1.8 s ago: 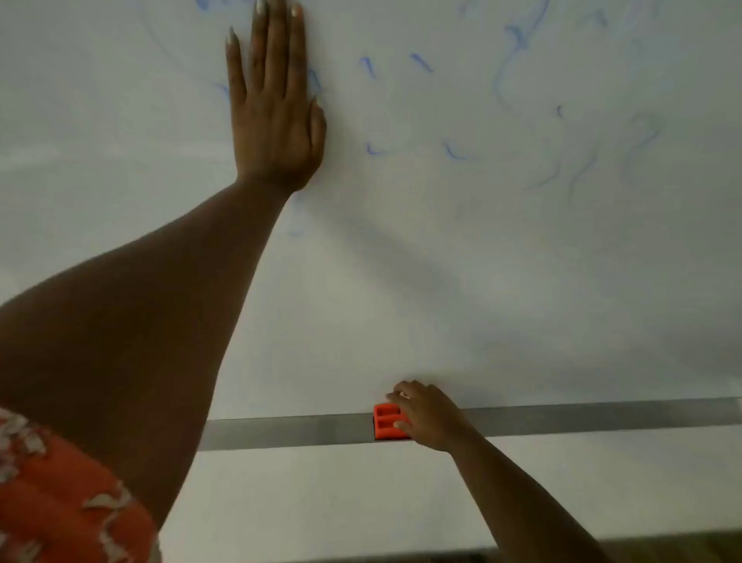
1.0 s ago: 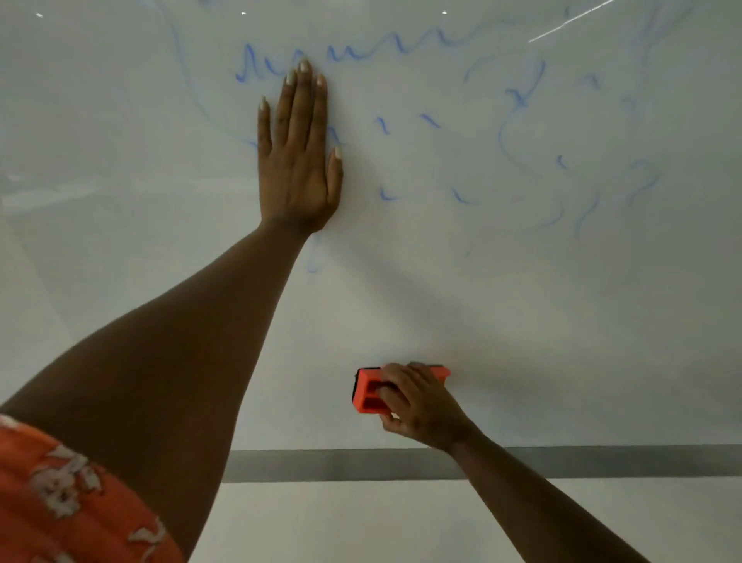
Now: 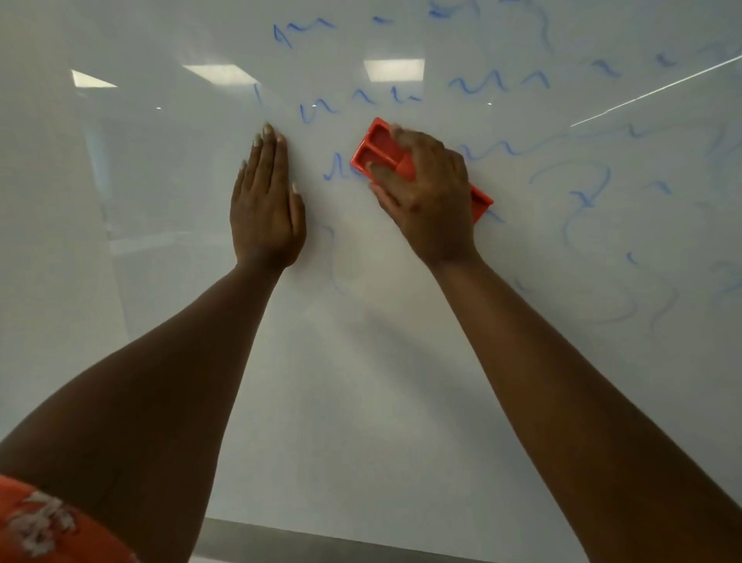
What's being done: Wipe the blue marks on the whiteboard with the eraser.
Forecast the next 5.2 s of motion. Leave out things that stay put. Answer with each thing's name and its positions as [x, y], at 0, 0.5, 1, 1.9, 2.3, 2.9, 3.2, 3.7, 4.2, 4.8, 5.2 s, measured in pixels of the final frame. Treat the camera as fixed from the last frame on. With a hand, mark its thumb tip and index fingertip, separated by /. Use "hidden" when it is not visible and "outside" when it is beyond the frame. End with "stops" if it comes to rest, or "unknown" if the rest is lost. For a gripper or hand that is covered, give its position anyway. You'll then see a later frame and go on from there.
red whiteboard eraser: [422, 176] [360, 303] [503, 269] [503, 299] [663, 228] [610, 305] [701, 268] [641, 370] [725, 292] outside [655, 204]
left hand: [288, 183]/[272, 138] [280, 177]/[267, 135] [347, 187]/[319, 133] [397, 174]/[372, 114] [411, 177]/[382, 118] [403, 181]/[381, 119] [406, 183]/[387, 118] [403, 182]/[384, 119] [405, 185]/[387, 120] stops
right hand: [379, 184]/[375, 166] [339, 314]/[319, 293] [482, 276]/[461, 246] [479, 302]/[463, 274] [620, 215]/[661, 181] [594, 314]/[590, 280] [672, 255]/[699, 223] [624, 370]/[638, 344] [695, 270]/outside [712, 305]/outside [617, 215]/[656, 159]

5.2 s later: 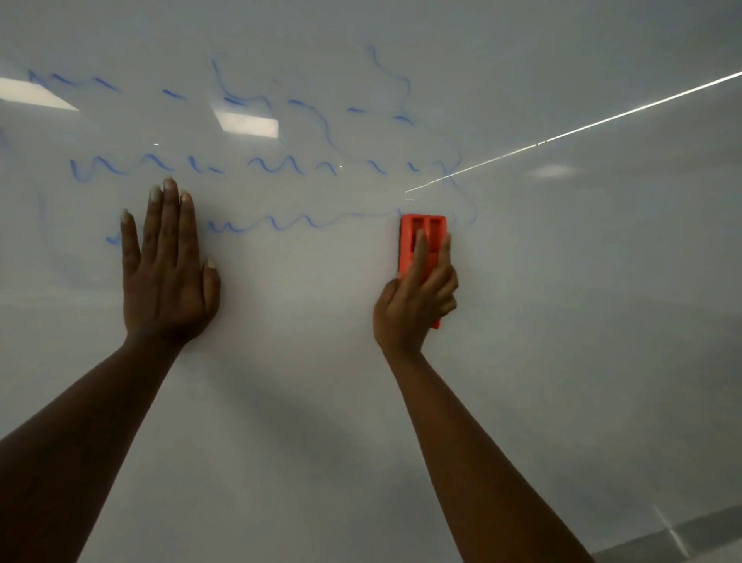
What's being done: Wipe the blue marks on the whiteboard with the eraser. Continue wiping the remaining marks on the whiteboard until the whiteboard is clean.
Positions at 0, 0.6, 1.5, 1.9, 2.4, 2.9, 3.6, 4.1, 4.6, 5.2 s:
red whiteboard eraser: [422, 269] [489, 257] [325, 247] [498, 206] [341, 178] [417, 184] [468, 175] [400, 106] [411, 105] [118, 71]
left hand: [208, 255]/[180, 190] [206, 258]/[179, 192] [205, 254]/[179, 192] [206, 258]/[183, 197] [211, 251]/[184, 193] [205, 251]/[179, 192] [139, 216]/[83, 145] [14, 189]/outside outside outside
right hand: [399, 278]/[419, 235] [471, 262]/[494, 227] [321, 271]/[298, 214] [478, 213]/[528, 181] [310, 194]/[337, 155] [405, 205]/[419, 160] [445, 188]/[480, 156] [371, 128]/[414, 87] [388, 132]/[427, 80] [118, 133]/[103, 47]

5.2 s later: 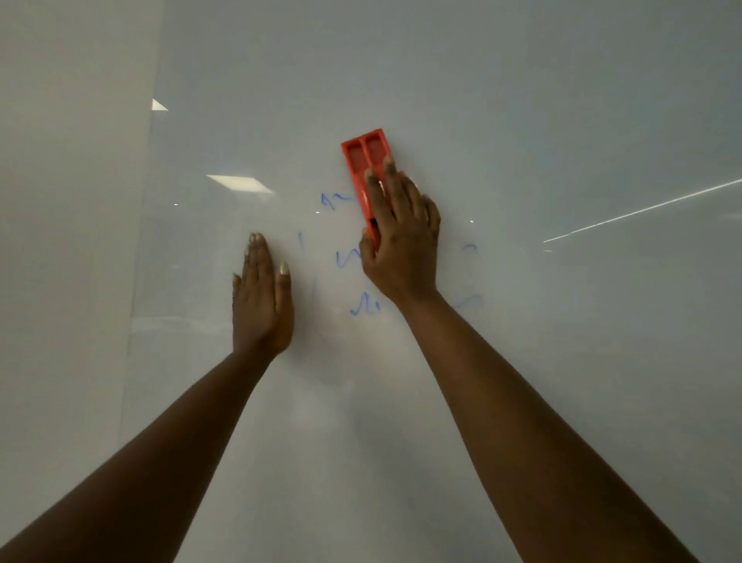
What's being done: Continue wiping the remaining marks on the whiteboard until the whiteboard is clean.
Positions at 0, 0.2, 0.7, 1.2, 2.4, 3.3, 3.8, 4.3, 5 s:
red whiteboard eraser: [378, 188] [333, 234] [338, 389] [466, 199] [510, 263] [418, 454] [635, 258] [444, 167] [452, 145]
left hand: [276, 265]/[255, 234] [252, 256]/[241, 230] [250, 260]/[240, 236] [249, 257]/[245, 235] [312, 267]/[304, 232] [355, 266]/[337, 220] [402, 282]/[312, 212] [398, 287]/[302, 214] [361, 262]/[283, 202]
right hand: [369, 231]/[372, 173] [339, 274]/[324, 220] [357, 415]/[317, 382] [464, 233]/[468, 180] [505, 291]/[507, 246] [445, 485]/[404, 459] [607, 277]/[654, 250] [425, 213]/[447, 161] [435, 191]/[453, 140]

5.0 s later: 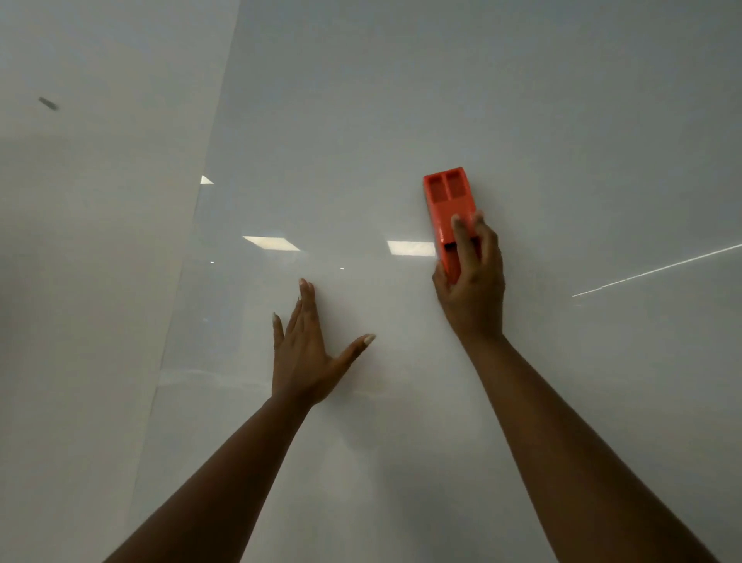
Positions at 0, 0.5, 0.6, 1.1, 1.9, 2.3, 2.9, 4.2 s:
red whiteboard eraser: [456, 224] [394, 254] [453, 224] outside [418, 554] outside outside outside
left hand: [371, 334]/[301, 277] [359, 306]/[328, 268] [378, 307]/[355, 265] [394, 310]/[371, 269] [386, 337]/[367, 289] [427, 373]/[405, 319] [462, 430]/[419, 372] [450, 434]/[416, 379]
right hand: [442, 265]/[457, 220] [409, 289]/[403, 247] [464, 261]/[467, 217] [737, 283]/outside outside outside/[523, 556] outside outside

